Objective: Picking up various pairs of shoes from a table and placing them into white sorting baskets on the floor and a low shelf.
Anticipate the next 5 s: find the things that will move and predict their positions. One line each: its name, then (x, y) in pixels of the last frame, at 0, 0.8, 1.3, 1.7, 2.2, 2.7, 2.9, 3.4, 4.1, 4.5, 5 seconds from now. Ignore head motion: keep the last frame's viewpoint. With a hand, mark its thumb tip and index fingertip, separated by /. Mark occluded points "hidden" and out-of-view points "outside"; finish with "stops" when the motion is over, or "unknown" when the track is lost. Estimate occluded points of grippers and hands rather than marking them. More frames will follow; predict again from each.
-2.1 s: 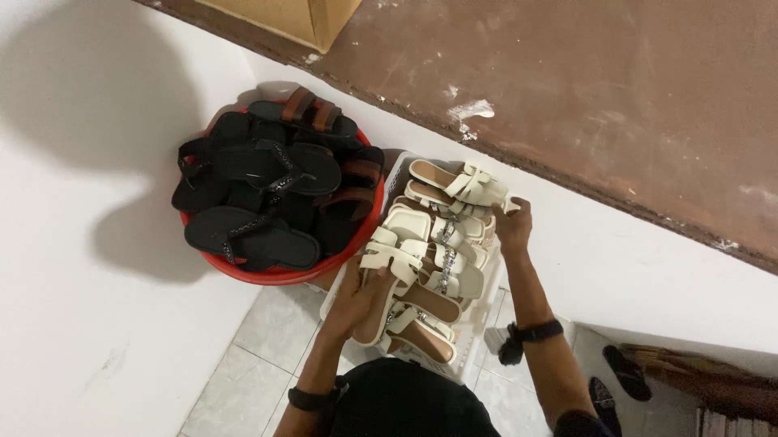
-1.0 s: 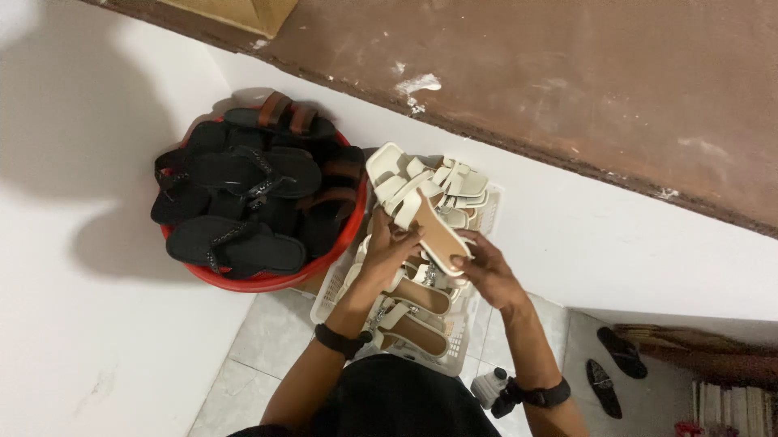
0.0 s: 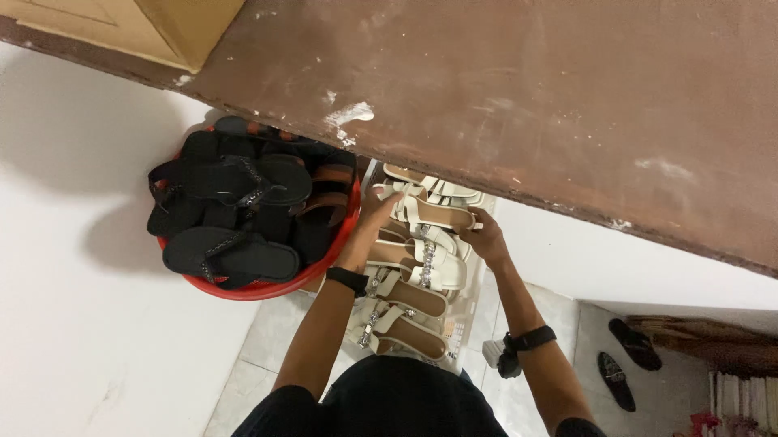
left hand: (400, 195)/(382, 190) (426, 246)/(404, 219) (413, 249)/(394, 219) (379, 331)/(377, 275) (400, 318)/(395, 277) (547, 397)/(551, 371) outside outside outside outside outside
right hand: (459, 231)/(469, 209) (437, 250)/(444, 231) (432, 266)/(437, 239) (403, 342)/(404, 283) (439, 337)/(458, 286) outside outside outside outside outside outside

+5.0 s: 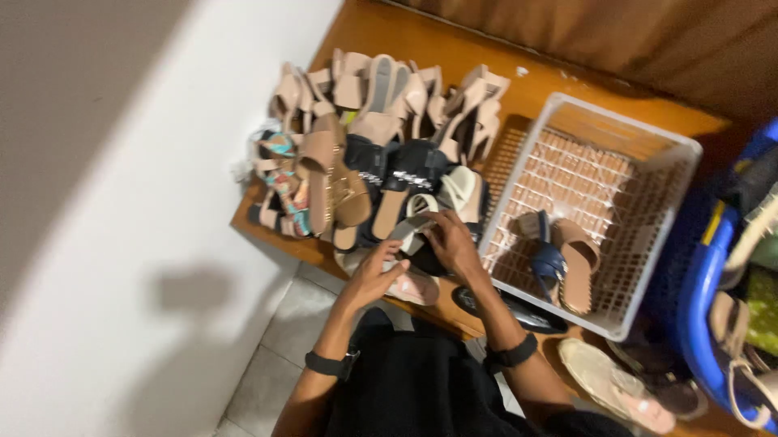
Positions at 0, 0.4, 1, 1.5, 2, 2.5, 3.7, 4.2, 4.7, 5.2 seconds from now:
white strappy block-heel sandal: (438, 206) (492, 211) (559, 217) (552, 224) (570, 240) stops
black slide sandal with rhinestones: (467, 218) (467, 218) (467, 221) (466, 224) (463, 250) (414, 302) outside outside outside outside
left hand: (406, 263)/(399, 244) (447, 232)/(443, 209) (466, 236)/(466, 206) (464, 224)/(465, 215) (442, 268)/(445, 259) (376, 386)/(376, 370) outside outside outside outside
right hand: (426, 233)/(427, 216) (501, 208)/(501, 200) (572, 212)/(570, 206) (556, 225)/(559, 216) (524, 234)/(530, 219) (412, 275)/(406, 264) outside outside outside outside

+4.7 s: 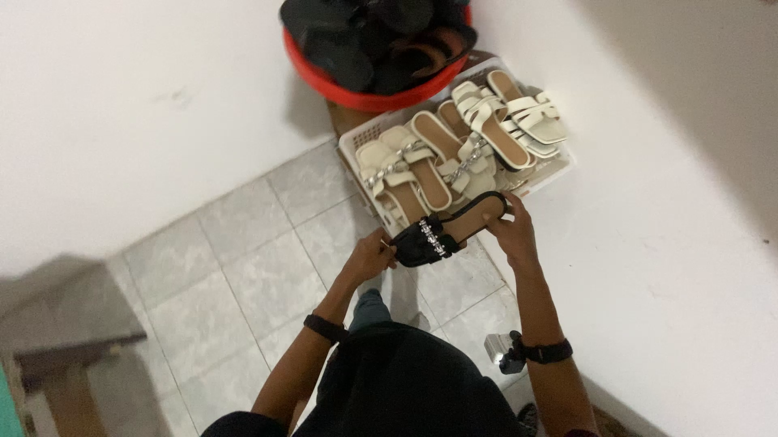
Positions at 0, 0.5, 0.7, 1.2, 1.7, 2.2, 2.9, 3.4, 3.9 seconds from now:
black slide sandal with rhinestones: (447, 231) (445, 204) (445, 202) (449, 200) (446, 201) (457, 213) stops
left hand: (392, 247)/(388, 246) (395, 208)/(387, 212) (399, 204)/(391, 200) (407, 215)/(434, 193) (405, 212)/(433, 192) (447, 190)/(462, 165) (555, 391)/(577, 373) outside outside
right hand: (486, 215)/(501, 193) (467, 191)/(498, 173) (467, 189)/(502, 173) (433, 209)/(475, 178) (440, 206)/(478, 181) (504, 242)/(535, 231) outside outside outside

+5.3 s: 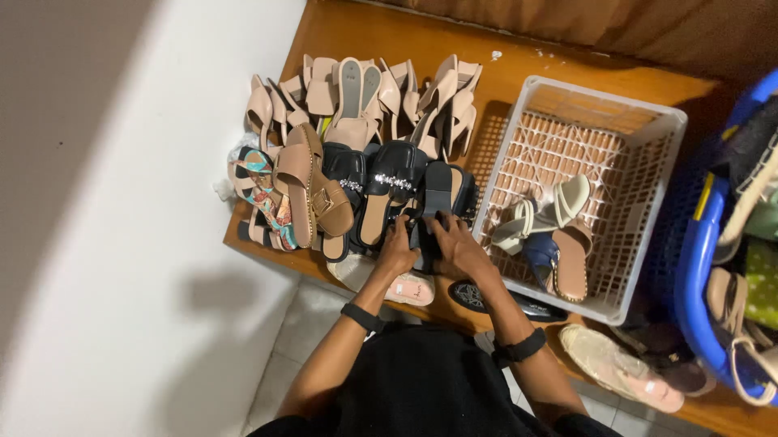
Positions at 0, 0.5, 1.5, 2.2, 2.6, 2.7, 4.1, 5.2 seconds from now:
black slide sandal with rhinestones: (434, 212) (434, 223) outside outside outside outside outside outside
left hand: (420, 250)/(405, 216) (428, 216)/(414, 194) outside outside outside outside outside outside
right hand: (436, 263)/(428, 215) (454, 233)/(448, 196) outside outside outside outside outside outside

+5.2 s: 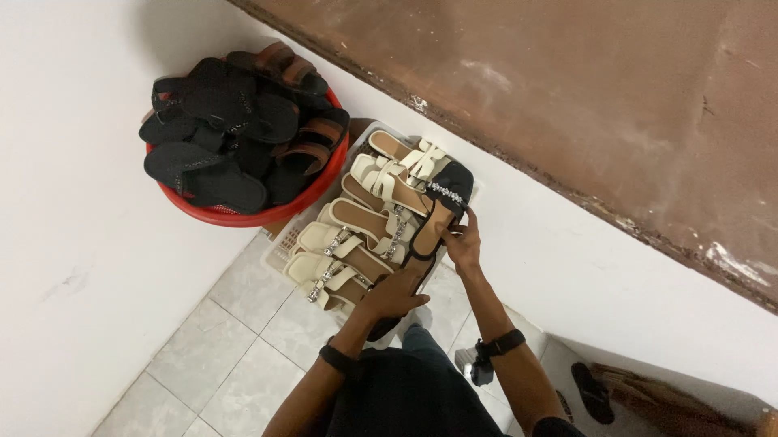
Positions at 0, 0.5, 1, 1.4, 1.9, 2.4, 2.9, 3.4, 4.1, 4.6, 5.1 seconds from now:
black slide sandal with rhinestones: (441, 210) (441, 211) (424, 245) stops
left hand: (425, 300)/(419, 277) (426, 300)/(419, 278) (416, 270)/(412, 258) (434, 296)/(432, 272) (547, 435)/(548, 391) outside outside outside outside outside outside
right hand: (437, 226)/(465, 208) (441, 229)/(465, 218) (463, 247)/(485, 232) (507, 300)/(525, 282) outside outside outside outside outside outside outside

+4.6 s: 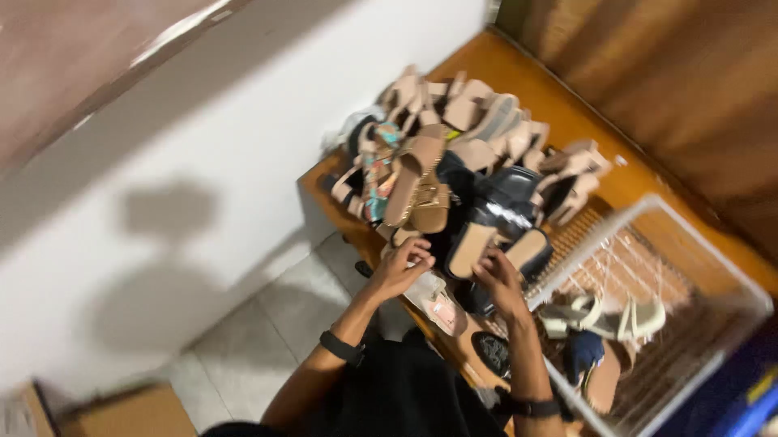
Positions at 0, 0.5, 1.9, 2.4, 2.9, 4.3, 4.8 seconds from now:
black slide sandal with rhinestones: (492, 222) (397, 273) outside outside outside outside outside
left hand: (430, 261)/(427, 247) (343, 313)/(337, 286) outside outside outside outside outside
right hand: (476, 270)/(480, 258) (431, 315)/(419, 299) outside outside outside outside outside

